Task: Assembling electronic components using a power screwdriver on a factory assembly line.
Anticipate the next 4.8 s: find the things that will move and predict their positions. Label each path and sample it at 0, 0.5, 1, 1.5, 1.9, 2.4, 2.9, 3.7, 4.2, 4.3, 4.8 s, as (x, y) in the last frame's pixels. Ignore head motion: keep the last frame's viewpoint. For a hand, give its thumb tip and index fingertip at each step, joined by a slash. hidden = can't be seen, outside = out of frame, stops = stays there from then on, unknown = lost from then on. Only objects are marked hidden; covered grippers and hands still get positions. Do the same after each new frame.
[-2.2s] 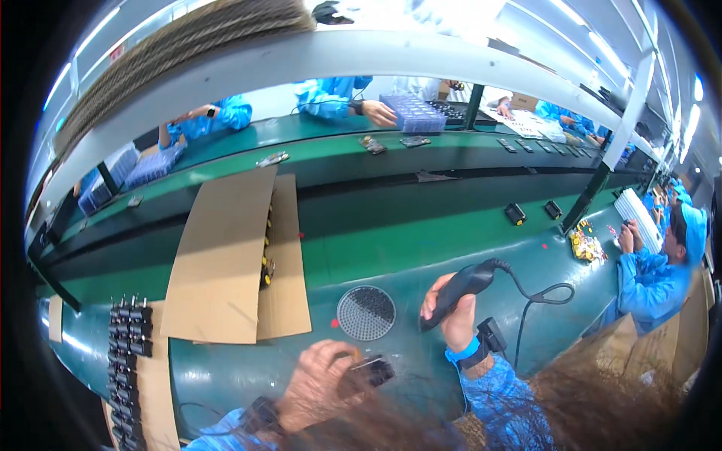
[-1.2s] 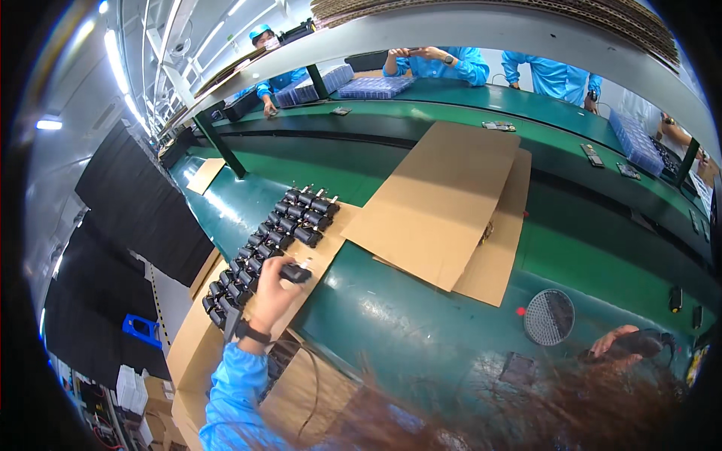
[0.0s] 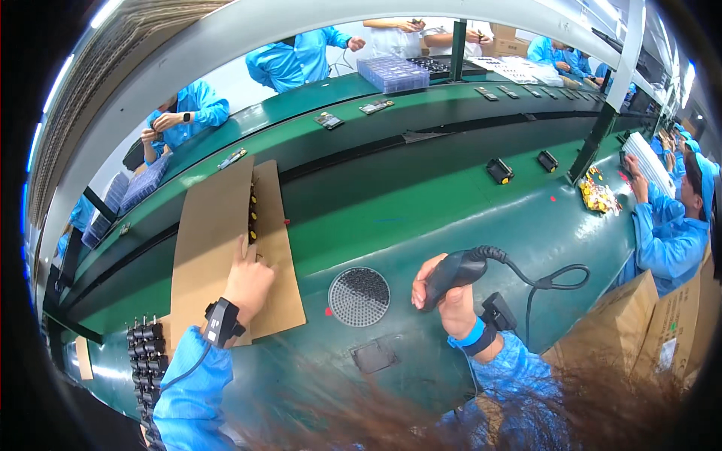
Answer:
black electric screwdriver: (453, 274) (452, 274) (461, 274) (466, 272) (463, 273) (463, 274) (460, 276) (460, 268) (455, 275) (452, 273) (465, 258)
black printer module: (500, 171) (500, 171) (500, 171) (500, 171) (500, 171) (500, 171) (500, 171) (500, 171) (474, 183) (468, 185) (410, 249)
left hand: (263, 278)/(268, 274) (259, 284)/(265, 272) (289, 319)/(278, 279) (296, 308)/(285, 281) (282, 297)/(280, 289) (298, 303)/(285, 284) (305, 319)/(292, 292) (289, 305)/(273, 270) (446, 192)/(470, 173) (447, 190)/(469, 178) (372, 298)/(369, 248)
right hand: (459, 299)/(421, 273) (458, 300)/(420, 273) (471, 295)/(431, 271) (480, 290)/(438, 269) (479, 290)/(438, 270) (476, 293)/(436, 270) (472, 298)/(433, 271) (465, 289)/(429, 263) (448, 301)/(424, 265) (445, 296)/(422, 265) (454, 276)/(429, 248)

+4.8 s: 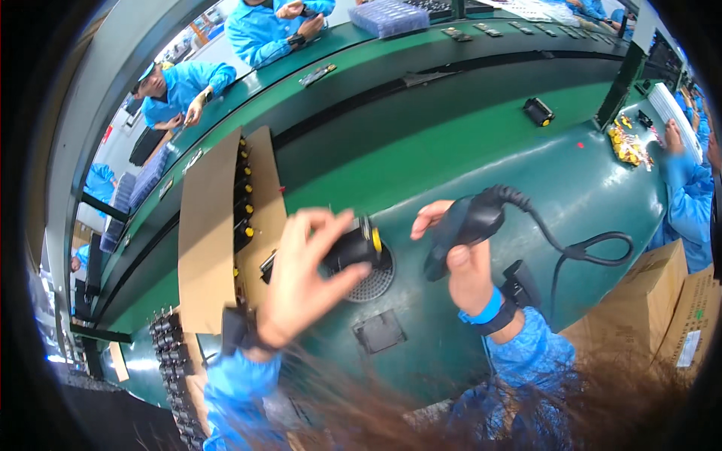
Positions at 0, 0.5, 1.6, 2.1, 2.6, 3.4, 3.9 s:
black electric screwdriver: (465, 228) (464, 241) (379, 243) (383, 237) (386, 244) (419, 335) (425, 331)
black printer module: (353, 247) (345, 349) (348, 342) (352, 340) (345, 344) stops
left hand: (360, 275)/(349, 219) (382, 358)/(378, 321) (387, 361)/(380, 324) (388, 360)/(382, 323) (386, 360)/(379, 321) stops
right hand: (448, 255)/(422, 214) (462, 271)/(431, 220) (413, 273)/(357, 243) (415, 268)/(363, 234) (427, 282)/(365, 241) (475, 388)/(386, 324) (468, 382)/(387, 324)

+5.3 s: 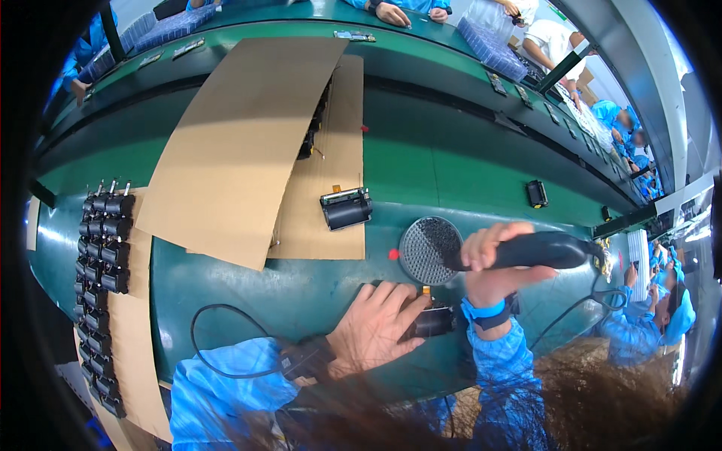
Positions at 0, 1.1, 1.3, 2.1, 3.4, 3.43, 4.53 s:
black electric screwdriver: (528, 251) (519, 327) (523, 321) (559, 282) (565, 276) (566, 277) (550, 271)
black printer module: (430, 321) (421, 323) (422, 325) (314, 326) (117, 282) (118, 279) (111, 307)
black printer module: (537, 194) (537, 194) (537, 194) (537, 194) (537, 194) (537, 194) (501, 188)
left hand: (417, 341)/(425, 298) (418, 341)/(425, 297) (420, 344)/(425, 296) (310, 344)/(318, 301) (148, 271)/(135, 249) (149, 266)/(137, 246) (474, 182)/(497, 177)
right hand: (564, 287)/(507, 238) (547, 367)/(488, 315) (545, 359)/(484, 311) (588, 297)/(555, 270) (578, 284)/(550, 266) (577, 284)/(550, 266) (563, 285)/(520, 261)

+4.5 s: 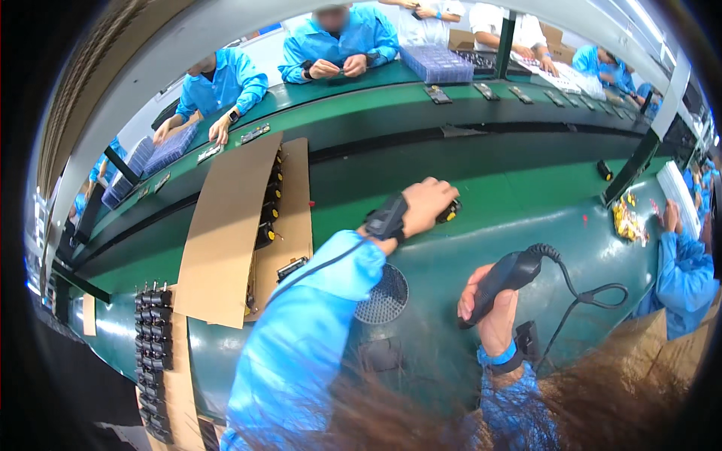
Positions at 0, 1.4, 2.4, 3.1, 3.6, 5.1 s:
black electric screwdriver: (502, 282) (436, 273) (428, 271) (430, 268) (461, 284) (461, 322)
black printer module: (447, 209) (389, 356) stops
left hand: (434, 210)/(455, 195) (390, 378)/(390, 338) (388, 379)/(389, 343) (388, 379)/(389, 344) (388, 377)/(387, 341) (386, 378)/(386, 338)
right hand: (510, 295)/(472, 279) (474, 297)/(416, 260) (448, 295)/(406, 262) (455, 291)/(408, 260) (518, 312)/(441, 272) (509, 351)/(432, 314)

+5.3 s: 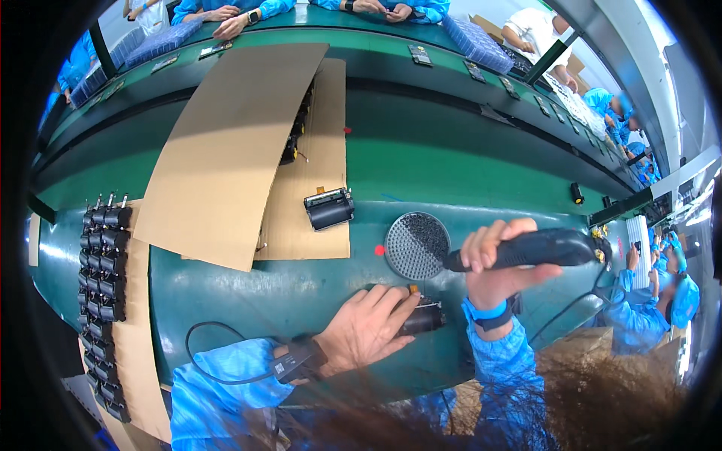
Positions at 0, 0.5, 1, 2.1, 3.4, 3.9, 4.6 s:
black electric screwdriver: (527, 249) (508, 235) (532, 252) (503, 304) (537, 258) (529, 255) (535, 257)
black printer module: (421, 318) (420, 316) (421, 317) (412, 320) (299, 321) (134, 320) (124, 351)
left hand: (405, 340)/(416, 297) (407, 339)/(415, 298) (408, 338)/(410, 292) (409, 340)/(410, 294) (311, 344)/(317, 308) (156, 329)/(126, 300) (136, 357)/(110, 339)
right hand: (566, 279)/(507, 233) (542, 256)/(483, 223) (577, 278)/(518, 239) (536, 336)/(469, 300) (559, 270)/(516, 249) (552, 265)/(516, 238) (549, 266)/(518, 240)

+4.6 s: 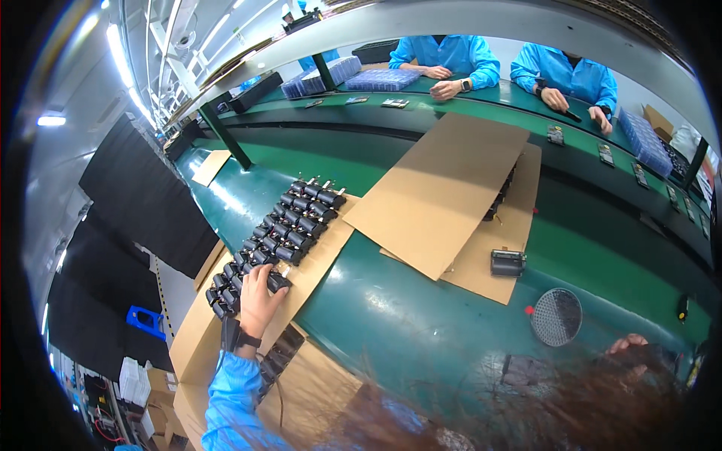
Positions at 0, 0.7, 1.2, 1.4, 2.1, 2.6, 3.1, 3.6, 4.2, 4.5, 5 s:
black electric screwdriver: (637, 360) (626, 373) (628, 372) (627, 373) (625, 323) (622, 321) (621, 321) (621, 363) (606, 368) (604, 370) (610, 369)
black printer module: (508, 263) (508, 263) (524, 364) (521, 372) stops
left hand: (284, 293)/(271, 267) (478, 290)/(490, 251) (505, 376)/(525, 343) (501, 390)/(519, 361) (504, 387)/(528, 361) stops
right hand: (644, 369)/(632, 342) (610, 386)/(631, 339) (630, 384)/(627, 342) (633, 397)/(625, 348) (640, 347)/(609, 309) (639, 344)/(608, 308) (637, 345)/(606, 309) (649, 395)/(618, 347) (619, 409)/(591, 351) (609, 409)/(582, 353) (620, 410)/(590, 356)

